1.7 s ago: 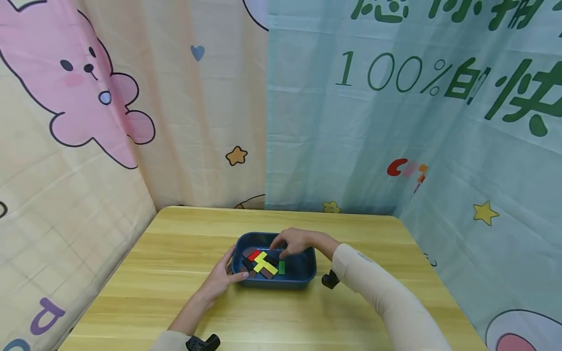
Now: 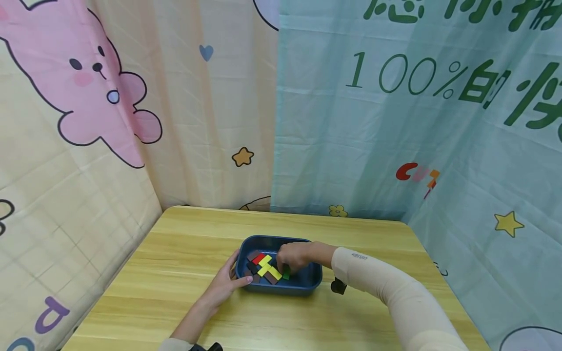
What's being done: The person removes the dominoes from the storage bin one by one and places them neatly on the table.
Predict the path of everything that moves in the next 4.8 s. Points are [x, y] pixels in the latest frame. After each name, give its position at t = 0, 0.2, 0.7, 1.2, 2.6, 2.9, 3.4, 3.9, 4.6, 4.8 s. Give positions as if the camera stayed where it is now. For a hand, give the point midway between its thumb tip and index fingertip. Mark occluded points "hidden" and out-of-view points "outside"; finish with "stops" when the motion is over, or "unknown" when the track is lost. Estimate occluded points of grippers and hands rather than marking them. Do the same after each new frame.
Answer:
green domino: [286, 274] [286, 273] [283, 267] [286, 258] [337, 254] [337, 261] stops
right hand: [283, 277] [283, 276] [282, 271] [283, 262] [333, 251] [334, 257] [333, 261] [335, 257] [321, 242] [314, 241]

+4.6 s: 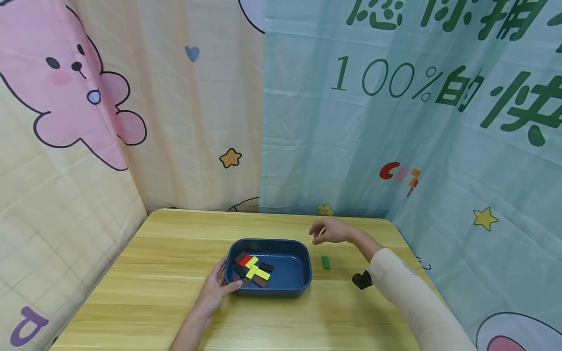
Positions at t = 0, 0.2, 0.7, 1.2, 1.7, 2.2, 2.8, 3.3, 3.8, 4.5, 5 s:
black domino: [266, 267] [266, 267] [266, 267] [266, 267] [266, 267] [266, 267] [263, 266] [265, 265] [273, 259] [292, 250] [312, 245]
right hand: [310, 241] [302, 240] [283, 241] [270, 249] [261, 262] [259, 268] [260, 272] [262, 269] [270, 265] [287, 255] [305, 246]

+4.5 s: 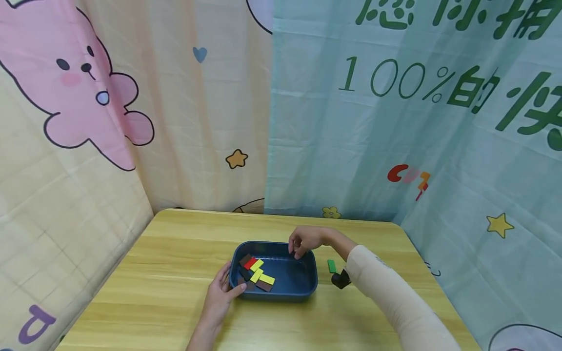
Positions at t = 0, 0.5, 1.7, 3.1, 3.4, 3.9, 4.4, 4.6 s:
black domino: [298, 253] [318, 249] [342, 267] stops
right hand: [292, 258] [310, 250] [339, 264] [334, 254] [326, 252] [311, 248] [289, 250] [282, 252]

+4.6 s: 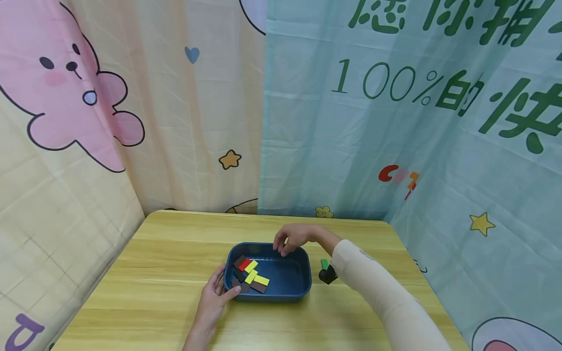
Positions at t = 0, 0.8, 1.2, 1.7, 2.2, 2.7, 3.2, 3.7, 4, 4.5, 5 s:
yellow domino: [261, 280] [261, 280] [261, 280] [263, 281] [264, 276] [269, 274] [279, 261] [285, 253] [292, 251] [309, 246] [327, 249]
right hand: [276, 253] [259, 273] [255, 280] [257, 284] [259, 280] [262, 279] [273, 266] [279, 255] [287, 251] [306, 245] [323, 247]

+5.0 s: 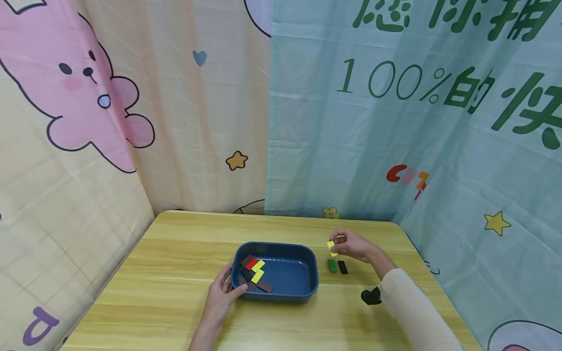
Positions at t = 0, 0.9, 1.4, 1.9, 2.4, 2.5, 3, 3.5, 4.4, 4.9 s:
yellow domino: [333, 249] [353, 265] stops
right hand: [329, 247] [350, 264] [351, 266] [352, 260] [341, 254] [337, 253] [323, 246] [308, 246] [272, 258] [260, 277]

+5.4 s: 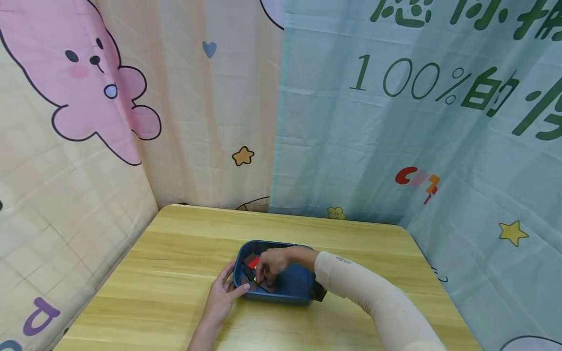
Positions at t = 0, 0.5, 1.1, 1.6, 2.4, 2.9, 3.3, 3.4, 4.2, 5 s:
brown domino: [267, 287] [268, 286] [269, 286] [270, 279] [299, 260] [319, 260] [337, 267] [341, 267] [370, 271] [372, 271]
right hand: [261, 286] [263, 288] [262, 286] [262, 273] [293, 252] [315, 253] [334, 260] [337, 260] [368, 265] [366, 265]

